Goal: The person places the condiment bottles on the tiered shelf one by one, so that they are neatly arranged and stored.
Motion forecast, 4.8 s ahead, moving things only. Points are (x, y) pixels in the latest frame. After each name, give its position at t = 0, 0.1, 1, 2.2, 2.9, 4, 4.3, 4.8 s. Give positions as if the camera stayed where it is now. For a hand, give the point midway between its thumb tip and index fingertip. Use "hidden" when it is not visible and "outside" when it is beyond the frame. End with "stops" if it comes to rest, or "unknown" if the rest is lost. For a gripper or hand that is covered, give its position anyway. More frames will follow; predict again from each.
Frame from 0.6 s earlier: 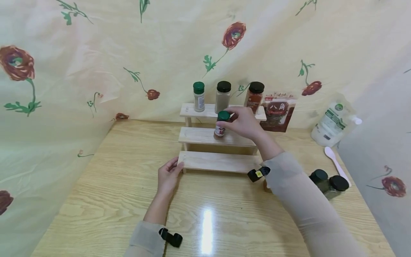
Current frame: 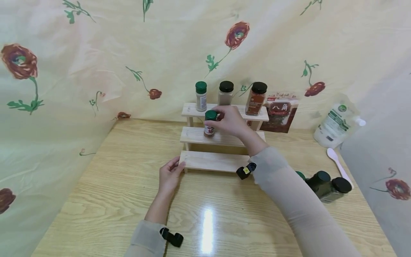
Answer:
small green-capped bottle of red spice: (210, 124) (207, 124) (198, 124) stops
right hand: (213, 119) (209, 120) (205, 123) (235, 137) (256, 146) (280, 160) (282, 163) (285, 169)

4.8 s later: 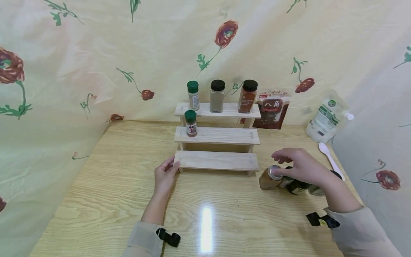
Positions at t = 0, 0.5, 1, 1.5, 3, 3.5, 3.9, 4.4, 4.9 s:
silver-lidded jar of brown spice: (270, 178) (270, 178) (271, 178) (271, 176) (254, 143) (246, 138) (238, 132) (227, 126) (220, 123)
right hand: (278, 165) (278, 173) (280, 176) (278, 173) (263, 137) (253, 130) (246, 124) (235, 118) (227, 115)

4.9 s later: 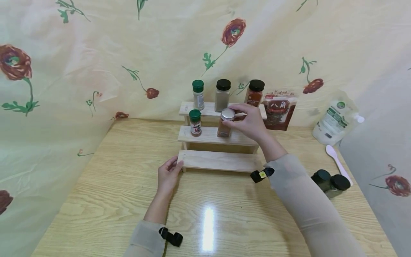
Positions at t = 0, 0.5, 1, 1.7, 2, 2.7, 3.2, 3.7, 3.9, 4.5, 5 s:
right hand: (232, 115) (227, 116) (231, 118) (249, 130) (254, 133) (269, 139) (285, 147) (293, 156) (295, 161) (297, 172) (298, 177)

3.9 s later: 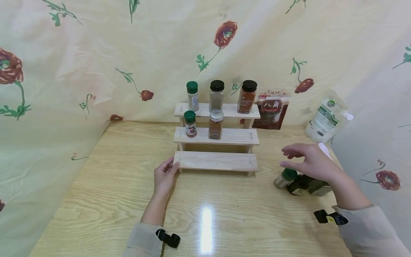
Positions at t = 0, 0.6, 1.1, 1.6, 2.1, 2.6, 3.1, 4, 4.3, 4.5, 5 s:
small green-capped bottle of beige spice: (285, 178) (285, 178) (285, 178) (284, 176) (281, 160) (273, 145) (265, 135) (245, 125) stops
right hand: (288, 159) (290, 170) (291, 175) (293, 171) (291, 155) (282, 138) (274, 126) (252, 115) (252, 118) (253, 120) (264, 127)

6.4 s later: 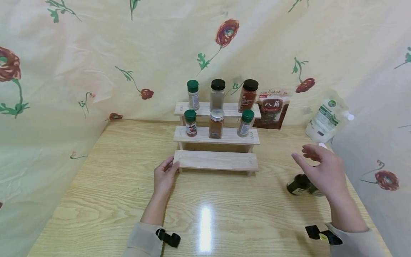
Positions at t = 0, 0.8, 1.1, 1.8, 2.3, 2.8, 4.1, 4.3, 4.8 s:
dark narrow-necked bottle with black cap: (299, 185) (299, 185) (304, 181) (303, 180) (297, 169) (284, 161) (248, 153) (243, 152) (230, 151)
right hand: (304, 152) (319, 168) (316, 175) (316, 175) (311, 163) (296, 153) (257, 144) (251, 143) (236, 141)

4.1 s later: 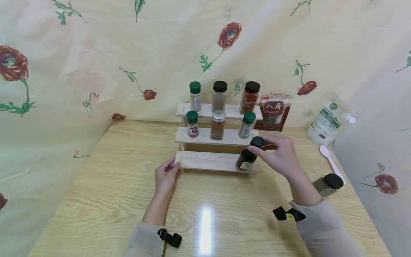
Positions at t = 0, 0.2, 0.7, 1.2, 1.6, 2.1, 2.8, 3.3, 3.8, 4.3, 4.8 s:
dark narrow-necked bottle with black cap: (249, 154) (244, 154) (231, 153) (216, 151) (205, 148) (201, 149) stops
right hand: (258, 146) (252, 144) (237, 142) (219, 142) (209, 140) (203, 139) (223, 144) (245, 154) (266, 155) (295, 158) (316, 162)

